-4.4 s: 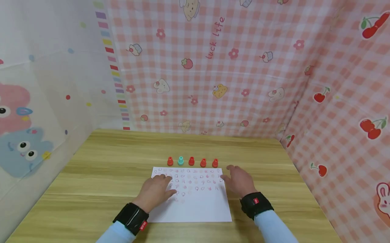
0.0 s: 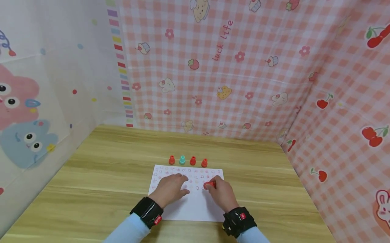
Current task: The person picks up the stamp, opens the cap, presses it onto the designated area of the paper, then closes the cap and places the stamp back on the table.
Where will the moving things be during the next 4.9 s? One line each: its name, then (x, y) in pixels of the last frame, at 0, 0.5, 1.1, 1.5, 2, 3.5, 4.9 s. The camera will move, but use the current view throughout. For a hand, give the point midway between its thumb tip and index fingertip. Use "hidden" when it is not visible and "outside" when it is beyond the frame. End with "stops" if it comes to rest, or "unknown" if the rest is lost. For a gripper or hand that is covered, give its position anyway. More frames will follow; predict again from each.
small red stamp: (209, 185) (204, 188) (199, 189) (198, 188) (197, 188) (204, 182) (195, 190)
red stamp cap: hidden hidden (196, 190) (196, 189) (196, 188) (182, 177) (181, 177)
left hand: (188, 184) (193, 186) (195, 187) (196, 187) (195, 188) (184, 175) (182, 178)
right hand: (206, 183) (202, 185) (198, 185) (198, 184) (198, 182) (199, 183) (194, 188)

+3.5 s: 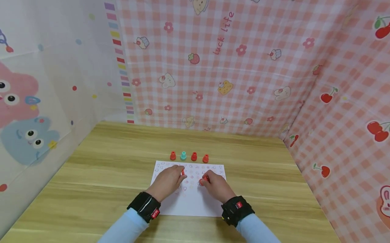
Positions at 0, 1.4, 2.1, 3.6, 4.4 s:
small red stamp: (205, 178) (196, 186) (195, 187) (197, 183) (205, 176)
left hand: (184, 171) (183, 174) (184, 175) (182, 177) (186, 180)
right hand: (200, 179) (195, 184) (194, 185) (196, 182) (201, 175)

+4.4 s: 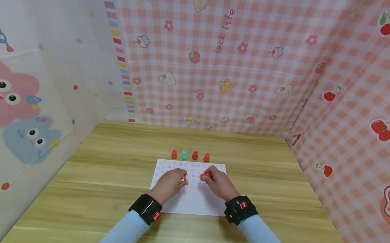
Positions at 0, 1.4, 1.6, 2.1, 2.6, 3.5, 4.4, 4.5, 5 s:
small red stamp: (205, 175) (196, 177) (195, 177) (195, 178) (194, 176) (206, 172) (239, 164) (242, 165) (253, 163)
red stamp cap: (185, 178) (191, 178) (191, 177) (192, 177) (192, 176) (203, 173) hidden hidden hidden
left hand: (186, 179) (195, 179) (194, 180) (194, 180) (195, 178) (189, 177) (173, 181) stops
right hand: (202, 174) (195, 173) (195, 173) (195, 173) (194, 171) (204, 169) (233, 164) (236, 164) (249, 164)

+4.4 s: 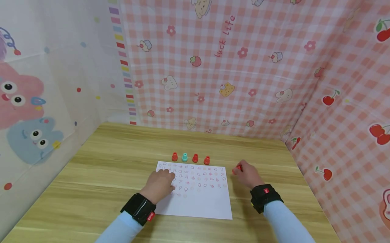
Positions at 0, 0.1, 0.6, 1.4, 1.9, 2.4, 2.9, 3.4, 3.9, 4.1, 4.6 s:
small red stamp: (239, 167) (242, 167) (254, 166) stops
small red stamp: (207, 160) (207, 160) (207, 160) (207, 160) (207, 160) (207, 160) (207, 160) (207, 160) (207, 161) (208, 159) (217, 158)
right hand: (233, 167) (237, 167) (249, 166) (248, 164) (248, 159) (235, 152) (215, 153) (205, 156) (205, 159) (206, 159) (214, 156)

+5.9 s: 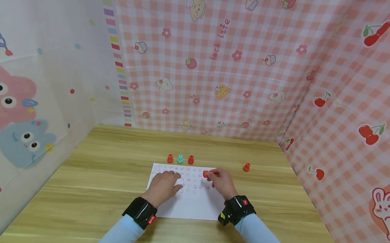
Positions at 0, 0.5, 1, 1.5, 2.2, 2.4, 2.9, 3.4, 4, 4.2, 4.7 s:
small red stamp: (208, 173) (201, 183) (196, 185) (195, 185) (196, 184) (199, 182) (206, 179) (205, 186) (200, 190) stops
red stamp cap: (204, 174) (198, 183) (193, 185) (192, 185) (190, 183) (189, 182) (187, 180) stops
left hand: (181, 180) (189, 181) (194, 182) (195, 185) (192, 184) (191, 180) (189, 179) (188, 180) stops
right hand: (207, 171) (200, 180) (196, 181) (195, 180) (197, 180) (199, 179) (205, 176) (202, 185) (199, 189) stops

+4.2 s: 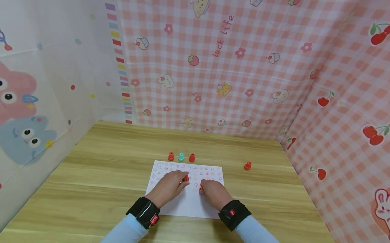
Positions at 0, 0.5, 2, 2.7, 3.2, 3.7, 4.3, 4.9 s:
small red stamp: (202, 189) (200, 190) (200, 189) (201, 189) (201, 188) (205, 181) (206, 177) (200, 177)
right hand: (199, 187) (198, 188) (198, 188) (198, 187) (199, 187) (202, 181) (203, 174) (198, 174)

